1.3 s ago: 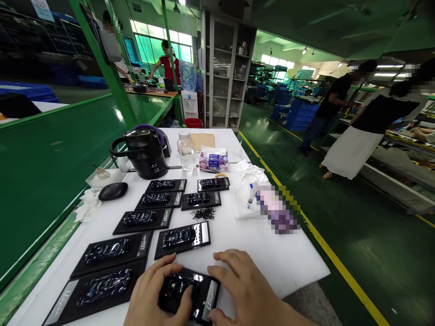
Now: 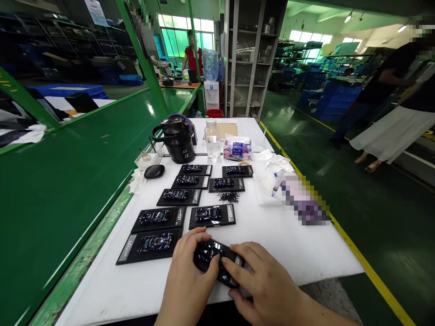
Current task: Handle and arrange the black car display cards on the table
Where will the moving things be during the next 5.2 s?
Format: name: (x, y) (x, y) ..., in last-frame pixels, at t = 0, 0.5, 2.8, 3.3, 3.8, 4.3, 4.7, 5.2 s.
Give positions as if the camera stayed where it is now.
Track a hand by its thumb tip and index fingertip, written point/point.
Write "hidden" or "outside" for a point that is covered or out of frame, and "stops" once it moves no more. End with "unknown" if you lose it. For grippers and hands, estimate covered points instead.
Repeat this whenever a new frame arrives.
black car display card: (216, 261) (215, 260) hidden hidden (215, 274) (244, 253) (229, 215) (224, 217)
small glue syringe: (276, 185) (276, 185) hidden (275, 174) (272, 179) (272, 188) (277, 182) (277, 193)
right hand: (238, 293)/(221, 263) (233, 293)/(220, 261) (265, 184)/(266, 163) (275, 176)/(274, 164) (273, 177)/(271, 168) (272, 177)/(272, 172) (308, 159)/(280, 195) (286, 166)/(270, 202)

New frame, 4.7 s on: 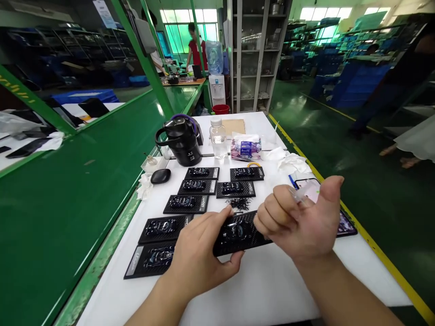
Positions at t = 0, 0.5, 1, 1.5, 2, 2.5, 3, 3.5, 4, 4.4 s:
black car display card: (239, 233) (232, 231) (234, 232) (234, 232) (235, 234) (248, 272) (223, 262) (226, 253) (220, 259) (220, 259)
small glue syringe: (298, 195) (294, 205) (290, 204) (291, 203) (278, 211) (286, 188) (287, 182) stops
left hand: (235, 243)/(234, 207) (234, 247)/(231, 209) (233, 246)/(233, 212) (232, 246)/(233, 214) (230, 246)/(234, 215) (243, 287)/(259, 247) (212, 269)/(230, 218) (222, 256)/(235, 207) (229, 211)/(224, 200) (231, 211)/(231, 203)
right hand: (347, 171)/(305, 218) (313, 179)/(290, 223) (304, 183)/(290, 223) (307, 180)/(288, 224) (292, 196)/(271, 236) (289, 170)/(289, 172) (259, 203)/(253, 205) (254, 199)/(251, 199) (258, 200)/(257, 203) (250, 206)/(248, 209)

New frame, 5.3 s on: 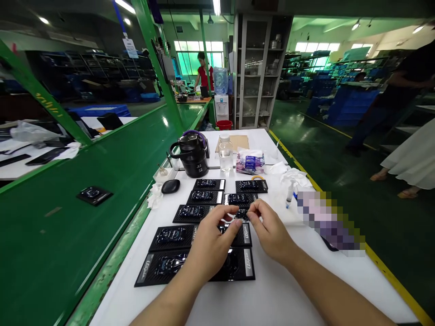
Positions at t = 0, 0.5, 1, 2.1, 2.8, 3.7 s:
tiny black model part: (246, 214) (241, 219) (245, 222) (245, 224) (242, 221) hidden
left hand: (239, 218)/(240, 210) (235, 218)/(240, 219) (240, 226)/(248, 225) (245, 224)/(243, 234) (241, 224)/(242, 224) (205, 282)/(212, 286)
right hand: (252, 211)/(251, 218) (247, 225)/(244, 224) (249, 225)/(248, 232) (251, 228)/(250, 236) (248, 219)/(250, 228) (252, 282)/(241, 254)

